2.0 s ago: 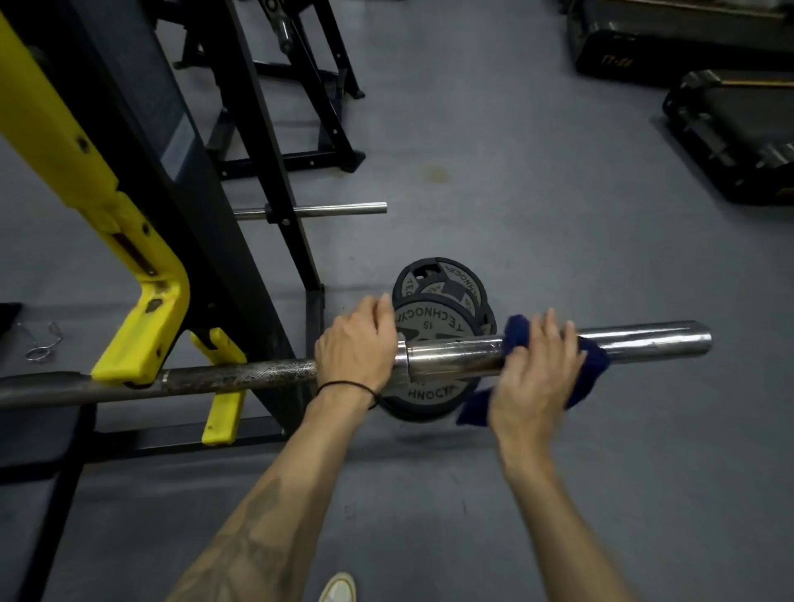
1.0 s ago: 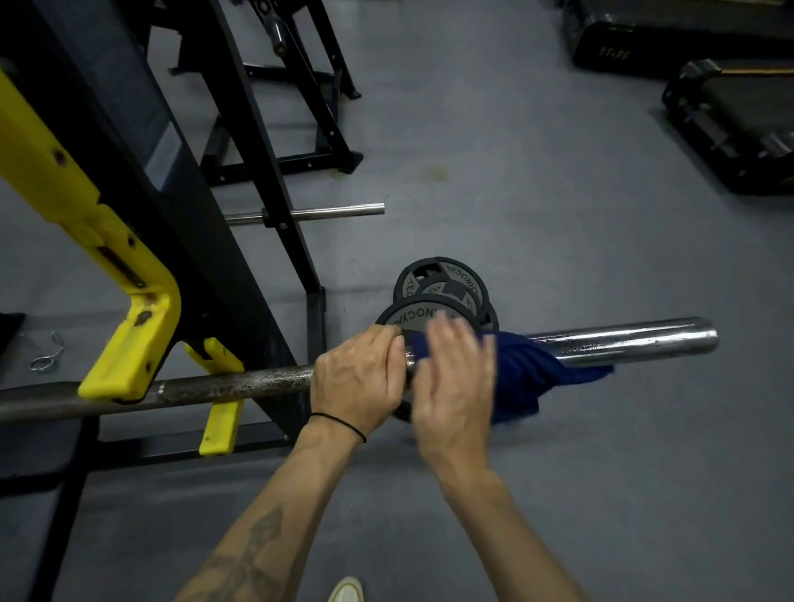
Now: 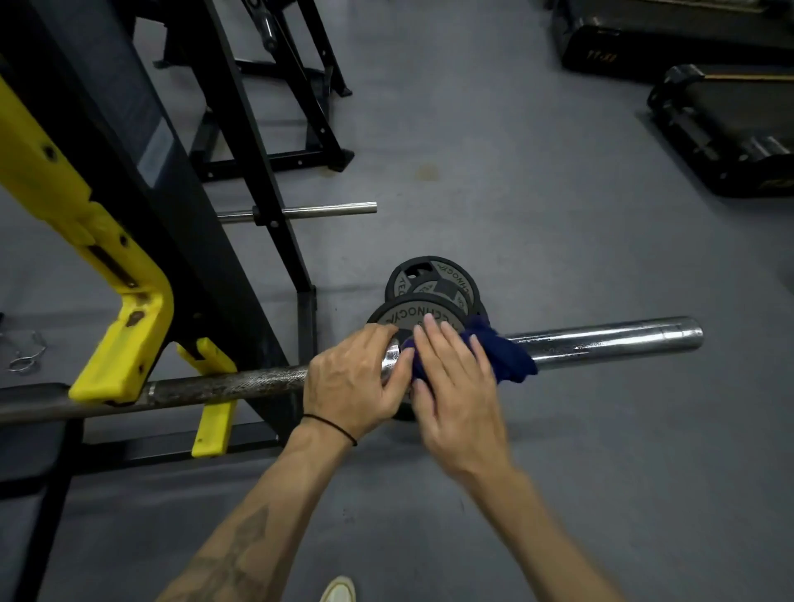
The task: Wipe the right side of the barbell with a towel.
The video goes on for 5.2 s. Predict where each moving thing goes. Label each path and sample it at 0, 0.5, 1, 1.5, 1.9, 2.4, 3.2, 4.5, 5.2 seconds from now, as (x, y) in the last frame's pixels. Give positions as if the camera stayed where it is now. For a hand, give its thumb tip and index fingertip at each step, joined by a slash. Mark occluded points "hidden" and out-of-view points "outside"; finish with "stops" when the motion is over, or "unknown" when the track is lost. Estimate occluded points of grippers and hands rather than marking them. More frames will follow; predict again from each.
dark blue towel: (478, 355) (505, 349) (517, 353) (531, 362) (510, 362) (575, 356) (558, 350) (585, 354) (568, 353)
left hand: (404, 346)/(394, 335) (404, 338)/(393, 339) (402, 348)/(393, 328) (403, 344)/(394, 333) (402, 347)/(395, 340) (453, 359)/(439, 336) (452, 354)/(442, 327) (454, 342)/(446, 339) (460, 344)/(439, 336)
right hand: (420, 373)/(418, 326) (439, 367)/(432, 326) (467, 364)/(464, 321) (524, 355)/(524, 314) (450, 380)/(442, 332) (527, 364)/(514, 318) (480, 365)/(481, 319) (506, 365)/(502, 317) (508, 363)/(523, 318)

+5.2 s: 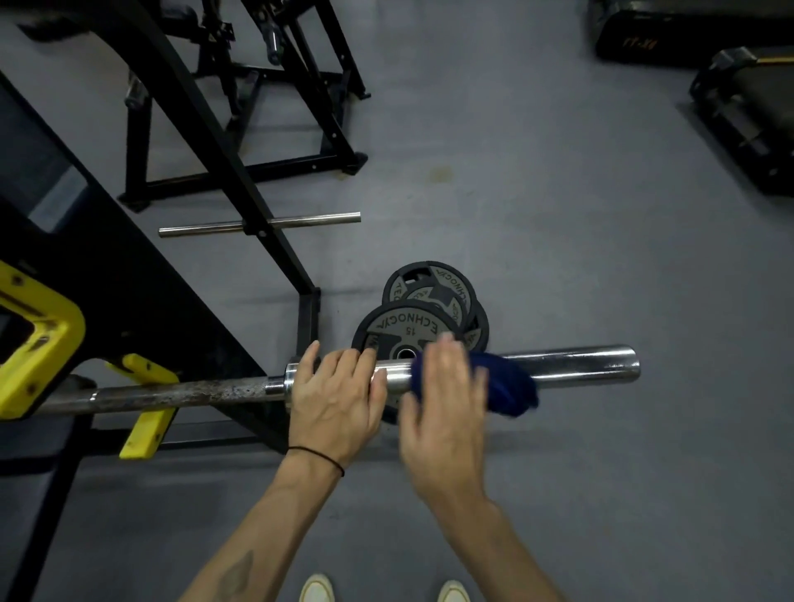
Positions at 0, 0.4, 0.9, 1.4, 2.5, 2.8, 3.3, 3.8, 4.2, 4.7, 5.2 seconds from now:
dark blue towel: (479, 381) (521, 391) (476, 377) (515, 373) (531, 390) (600, 374) (589, 367) (563, 364) (549, 360) (531, 369) (522, 373)
left hand: (375, 366)/(363, 357) (376, 348)/(366, 366) (386, 372)/(371, 345) (389, 370)/(375, 354) (412, 370)/(400, 343) (411, 368)/(398, 348) (418, 332)/(409, 346) (441, 347)/(427, 349) (438, 343)/(429, 367) stops
right hand: (416, 389)/(441, 343) (461, 383)/(479, 341) (443, 395)/(434, 350) (506, 386)/(508, 342) (449, 400)/(461, 348) (555, 364)/(571, 342) (489, 364)/(500, 335) (477, 386)/(476, 348) (464, 407)/(462, 368) (532, 372)/(529, 348) (500, 420)/(516, 367)

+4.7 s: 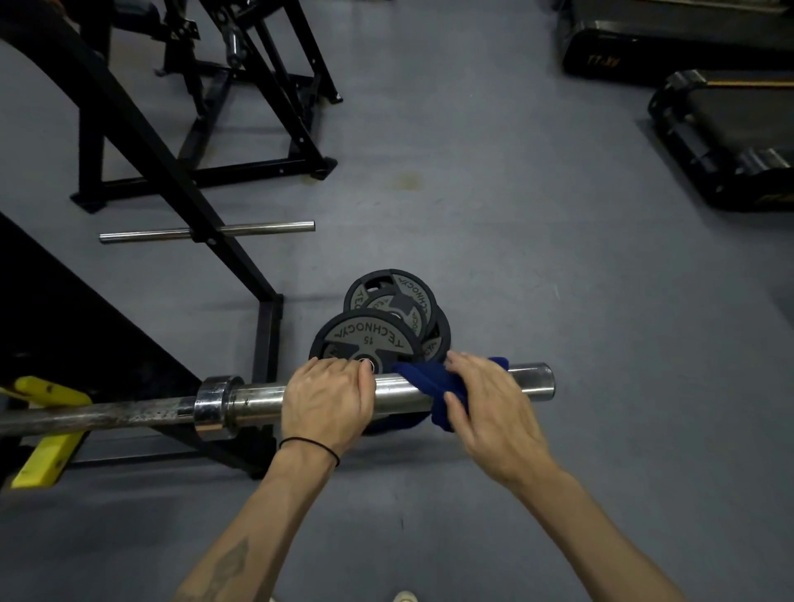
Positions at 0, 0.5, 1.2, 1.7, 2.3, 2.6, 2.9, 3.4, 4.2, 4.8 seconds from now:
dark blue towel: (450, 387) (441, 392) (506, 391) (453, 392) (421, 393) (449, 405) (519, 377) (521, 388) (451, 406) (393, 405)
left hand: (363, 362)/(356, 388) (362, 361)/(357, 388) (361, 362)/(356, 391) (364, 364)/(356, 388) (366, 356)/(354, 390) (362, 337)/(354, 361) (312, 386)/(307, 371) (311, 384)/(307, 370) (316, 374)/(308, 403) (317, 372)/(305, 399)
right hand: (450, 391)/(451, 366) (417, 439)/(436, 386) (479, 378)/(483, 352) (440, 363)/(440, 360) (433, 376)/(438, 359) (384, 380)/(386, 369) (509, 367)/(510, 361) (523, 372)/(526, 361) (392, 377)/(392, 366) (338, 401)/(340, 367)

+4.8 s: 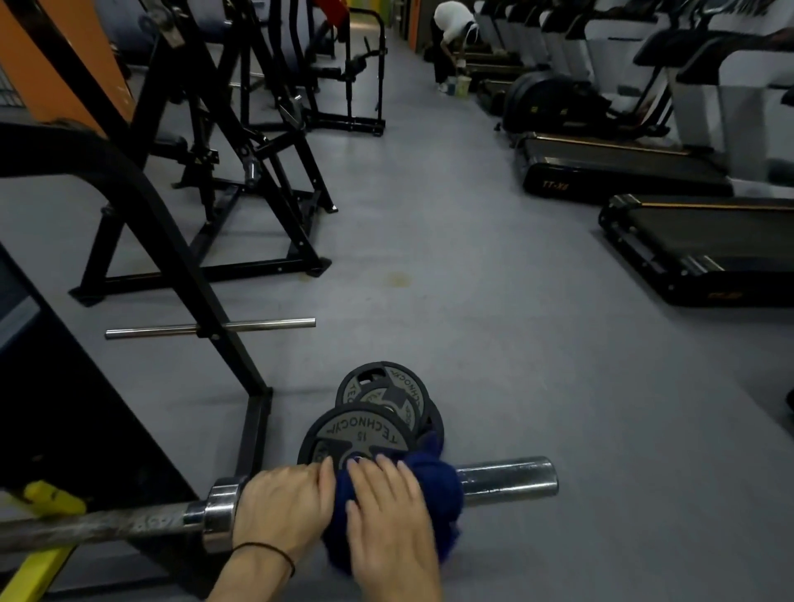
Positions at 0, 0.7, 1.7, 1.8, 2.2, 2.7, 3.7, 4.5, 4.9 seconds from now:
dark blue towel: (403, 505) (413, 491) (373, 507) (323, 505) (529, 478) (409, 510) (536, 489) (371, 503) (442, 496)
left hand: (328, 470)/(312, 501) (270, 505)/(261, 463) (253, 450)/(242, 412) (251, 476)/(241, 439) (248, 501)/(233, 457) (249, 504)/(236, 458) (241, 509)/(228, 464) (240, 496)/(236, 462) (232, 489)/(232, 473)
right hand: (350, 501)/(350, 465) (430, 480)/(435, 452) (307, 507)/(315, 469) (276, 520)/(283, 472) (498, 487)/(509, 462) (422, 488)/(431, 459) (514, 487)/(508, 460) (359, 482)/(378, 457) (375, 488)/(388, 459)

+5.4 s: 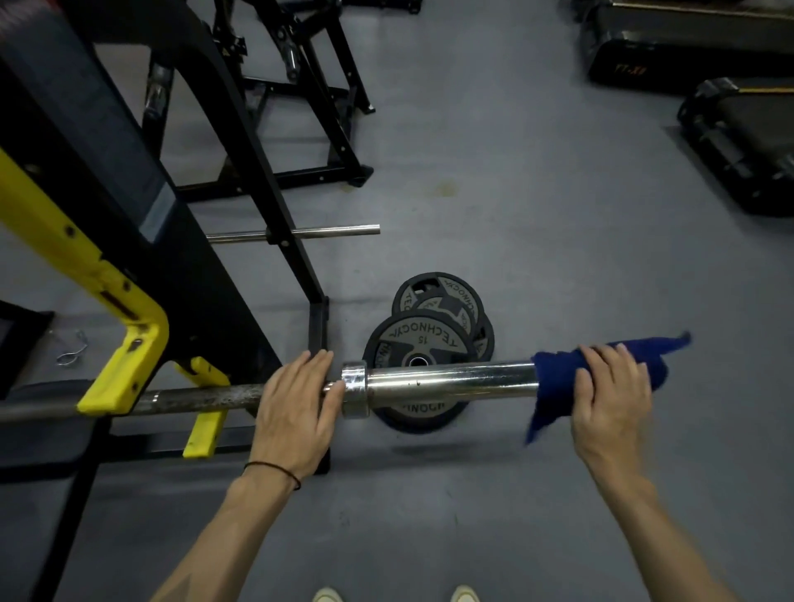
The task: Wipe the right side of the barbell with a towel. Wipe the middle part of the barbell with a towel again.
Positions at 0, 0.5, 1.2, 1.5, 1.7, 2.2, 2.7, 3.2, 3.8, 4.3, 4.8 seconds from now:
dark blue towel: (595, 377) (405, 392) (540, 379) (406, 395) (523, 395) (466, 407) (420, 391) (413, 385) (428, 394) (249, 404) (264, 422)
left hand: (338, 380)/(327, 358) (340, 375)/(328, 354) (347, 376)/(332, 350) (341, 387)/(332, 348) (345, 388)/(334, 347) (339, 369)/(331, 347) (343, 383)/(332, 346) (335, 420)/(330, 362) (228, 437)/(235, 395) (156, 451)/(170, 404) (168, 428)/(157, 413)
right hand: (588, 369)/(591, 355) (389, 374)/(398, 373) (493, 375)/(502, 356) (434, 391)/(439, 359) (537, 376)/(546, 361) (487, 376)/(499, 357) (441, 389)/(449, 354) (440, 389)/(449, 354) (441, 364)/(439, 370) (238, 425)/(249, 381) (267, 393)/(296, 363)

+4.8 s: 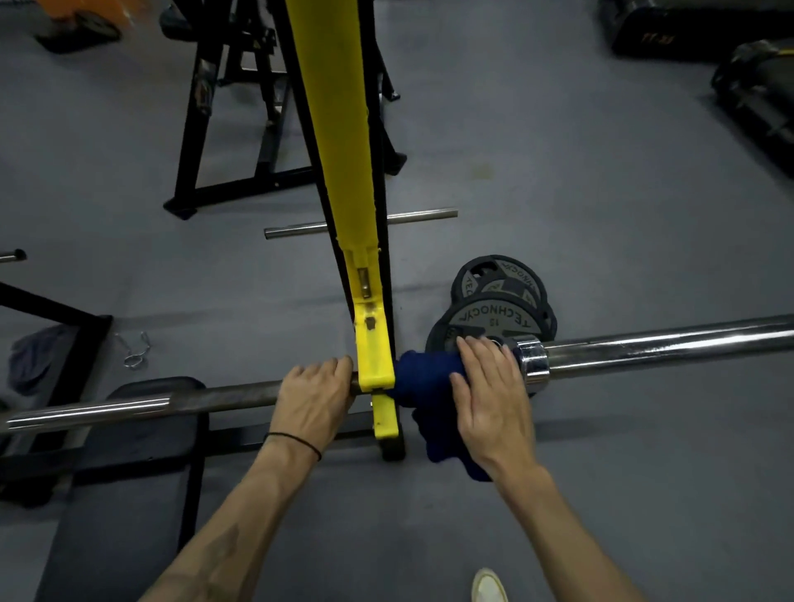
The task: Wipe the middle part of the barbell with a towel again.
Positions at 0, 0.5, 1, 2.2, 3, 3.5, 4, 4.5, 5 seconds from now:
dark blue towel: (444, 400) (450, 385) (464, 380) (455, 388) (454, 391) (460, 384) (427, 383) (442, 402) (450, 385)
left hand: (334, 412)/(335, 397) (336, 406)/(340, 380) (346, 407)/(327, 364) (337, 400)/(329, 359) (358, 386)/(317, 384) (304, 390)/(295, 381) (313, 391)/(294, 355) stops
right hand: (451, 370)/(460, 341) (455, 369)/(475, 345) (419, 367)/(456, 343) (402, 380)/(445, 349) (439, 368)/(478, 341) (414, 377)/(457, 348) (384, 417)/(412, 366) (451, 383)/(487, 345) (394, 383)/(440, 349)

